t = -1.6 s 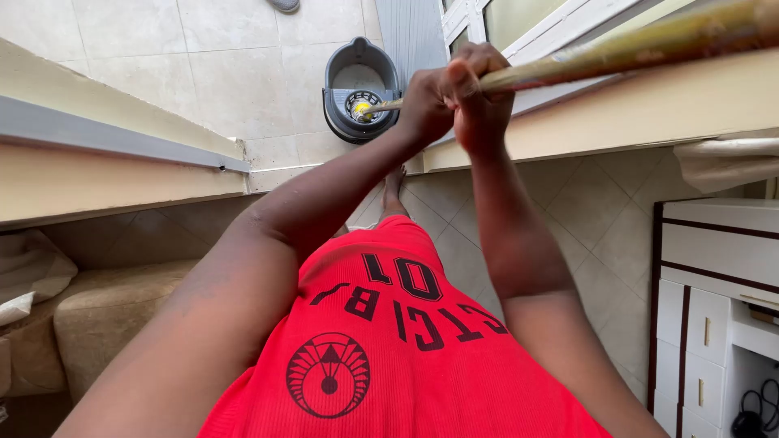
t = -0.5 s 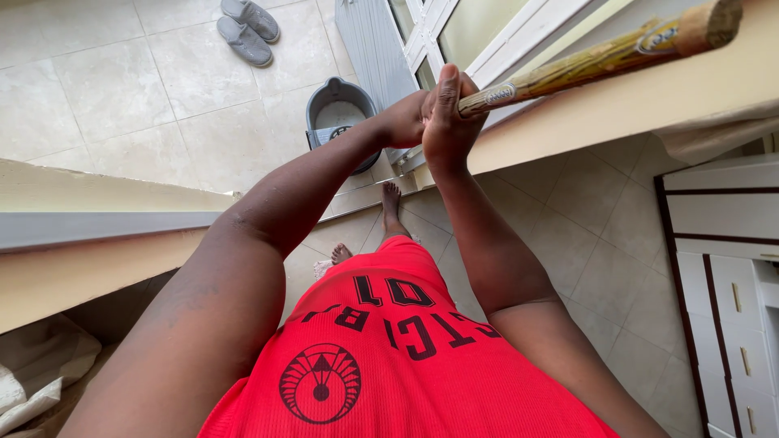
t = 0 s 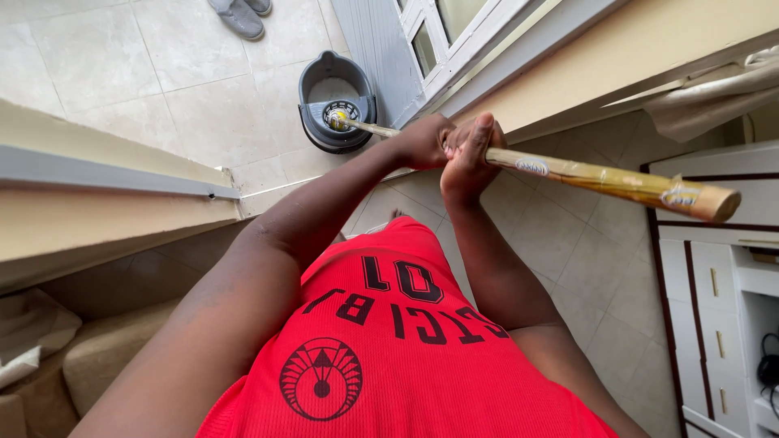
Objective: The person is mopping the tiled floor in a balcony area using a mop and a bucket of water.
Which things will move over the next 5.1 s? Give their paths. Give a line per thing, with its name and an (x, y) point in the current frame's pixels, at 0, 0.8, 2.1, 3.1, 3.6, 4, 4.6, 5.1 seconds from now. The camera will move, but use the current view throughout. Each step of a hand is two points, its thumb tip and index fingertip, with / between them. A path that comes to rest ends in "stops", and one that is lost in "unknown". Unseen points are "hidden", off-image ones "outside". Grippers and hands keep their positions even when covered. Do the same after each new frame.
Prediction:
string mop with wooden handle: (469, 150) (543, 246) (313, 296) (323, 243) (287, 245) (226, 274) (235, 281) (231, 278)
left hand: (456, 159)/(449, 150) (522, 237)/(511, 225) (345, 280)/(331, 272) (350, 223)/(342, 226) (304, 232)/(307, 231) (254, 262)/(253, 255) (255, 275)/(259, 271) (257, 267)/(257, 261)
right hand: (490, 118)/(470, 145) outside/(744, 325) (349, 348)/(336, 328) (369, 270)/(368, 267) (305, 262)/(310, 257) (235, 290)/(236, 293) (253, 291)/(253, 294) (261, 302)/(255, 301)

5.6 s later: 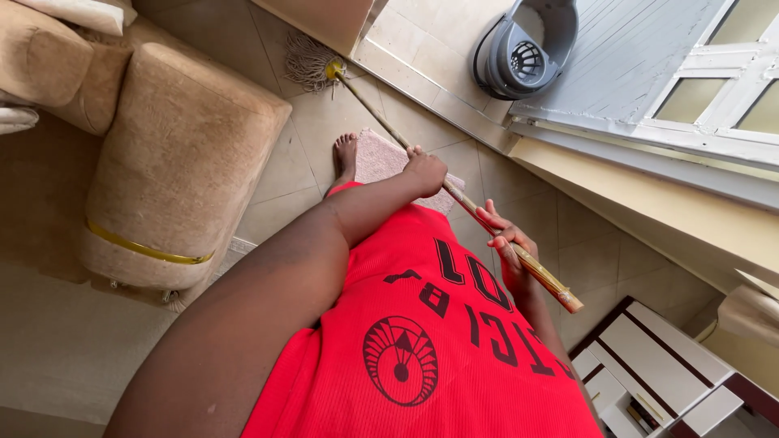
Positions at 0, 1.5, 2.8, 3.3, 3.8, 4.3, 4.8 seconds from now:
string mop with wooden handle: (432, 174) (407, 150) (298, 113) (398, 136) (374, 123) (308, 83) (431, 136)
left hand: (434, 174)/(434, 170) (414, 155)/(413, 152) (331, 127)/(323, 124) (424, 145)/(418, 145) (396, 124)/(391, 130) (340, 103)/(321, 89) (461, 158)/(446, 150)
right hand: (497, 240)/(491, 246) (493, 226)/(479, 215) (370, 172)/(363, 162) (527, 209)/(509, 191) (481, 207)/(481, 174) (408, 143)/(392, 118) (561, 193)/(550, 167)

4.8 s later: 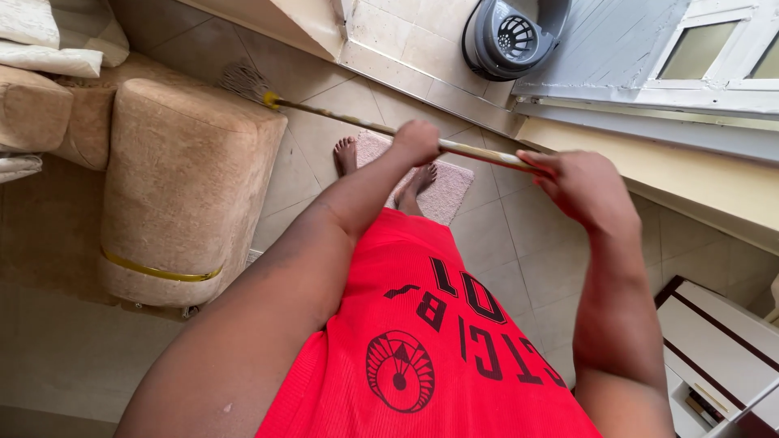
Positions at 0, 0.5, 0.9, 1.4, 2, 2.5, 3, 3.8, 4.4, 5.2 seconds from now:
string mop with wooden handle: (402, 134) (414, 166) (438, 183) (418, 222) (378, 259) (380, 246) (413, 231) (376, 264) (368, 262) (415, 229)
left hand: (444, 152)/(429, 145) (441, 182)/(440, 180) (468, 194)/(466, 194) (457, 239)/(453, 235) (417, 249)/(414, 246) (423, 229)/(422, 229) (462, 234)/(462, 231) (415, 250)/(415, 249) (408, 253)/(409, 250) (454, 237)/(455, 234)
right hand: (536, 179)/(521, 152) (536, 235)/(530, 206) (571, 255)/(557, 223) (551, 307)/(533, 275) (495, 295)/(471, 279) (501, 288)/(482, 272) (535, 318)/(534, 293) (494, 294)/(473, 277) (480, 297)/(466, 279) (530, 300)/(521, 278)

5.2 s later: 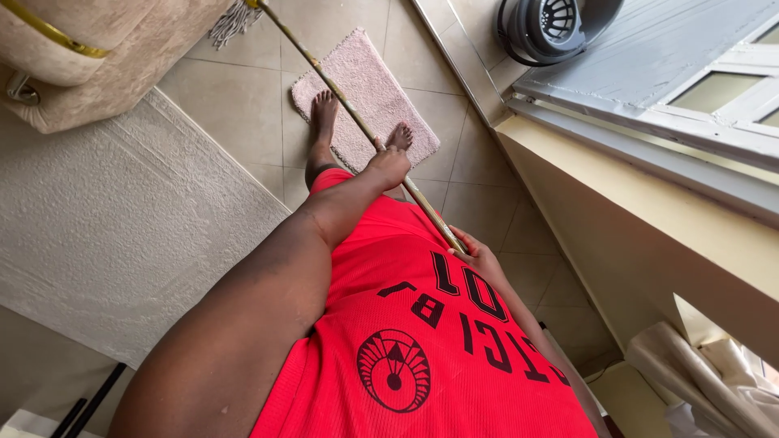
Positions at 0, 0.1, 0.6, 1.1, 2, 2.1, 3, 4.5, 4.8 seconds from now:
string mop with wooden handle: (365, 129) (370, 127) (387, 153) (313, 164) (286, 130) (299, 126) (358, 145) (411, 110) (460, 146)
left hand: (397, 167)/(399, 166) (404, 168)/(406, 167) (429, 180)/(425, 181) (369, 162)/(364, 169) (349, 144)/(351, 149) (362, 146)/(364, 151) (406, 151)/(409, 156) (444, 148)/(447, 146) (474, 183)/(474, 181)
right hand: (448, 249)/(448, 227) (453, 254)/(452, 233) (514, 265)/(505, 225) (439, 229)/(417, 192) (404, 205)/(400, 179) (415, 209)/(411, 184) (487, 231)/(468, 190) (501, 243)/(508, 210) (542, 285)/(547, 255)

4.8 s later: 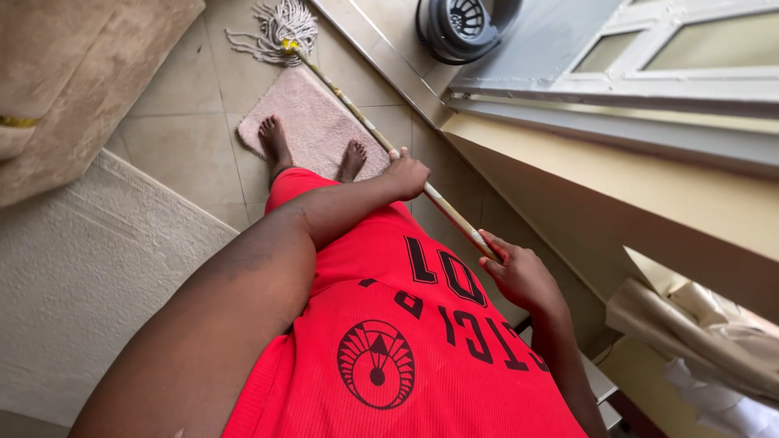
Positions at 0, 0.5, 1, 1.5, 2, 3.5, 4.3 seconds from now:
string mop with wooden handle: (389, 148) (348, 112) (349, 92) (415, 190) (465, 313) (415, 161) (423, 189)
left hand: (417, 182)/(419, 180) (369, 149)/(371, 146) (370, 141)/(371, 143) (401, 209)/(402, 207) (469, 343)/(462, 327) (411, 183)/(398, 178) (425, 206)/(408, 198)
right hand: (482, 261)/(484, 232) (421, 223)/(426, 199) (414, 204)/(422, 177) (486, 310)/(483, 293) outside (483, 282)/(488, 295) (524, 362)/(530, 363)

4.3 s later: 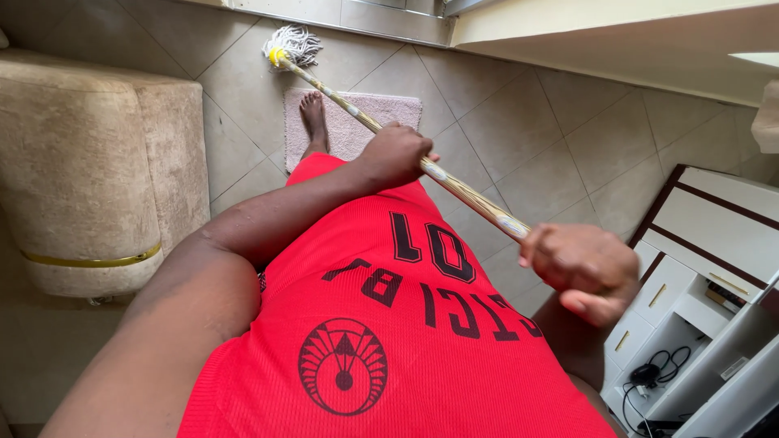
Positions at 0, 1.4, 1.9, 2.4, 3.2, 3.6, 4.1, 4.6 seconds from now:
string mop with wooden handle: (408, 155) (415, 119) (409, 104) (371, 90) (424, 106) (390, 116) (331, 122) (301, 104)
left hand: (436, 158)/(417, 159) (447, 134)/(428, 134) (430, 127)/(424, 128) (396, 115)/(389, 114) (466, 101)/(439, 102) (435, 121)/(417, 121) (371, 134)/(360, 131) (343, 103)/(331, 112)
right hand: (569, 299)/(589, 291) (511, 234)/(538, 241) (540, 192)/(546, 210) (483, 175)/(498, 190) (652, 346)/(666, 332) (582, 286)/(597, 272) (443, 193)/(469, 198) (392, 184)/(419, 176)

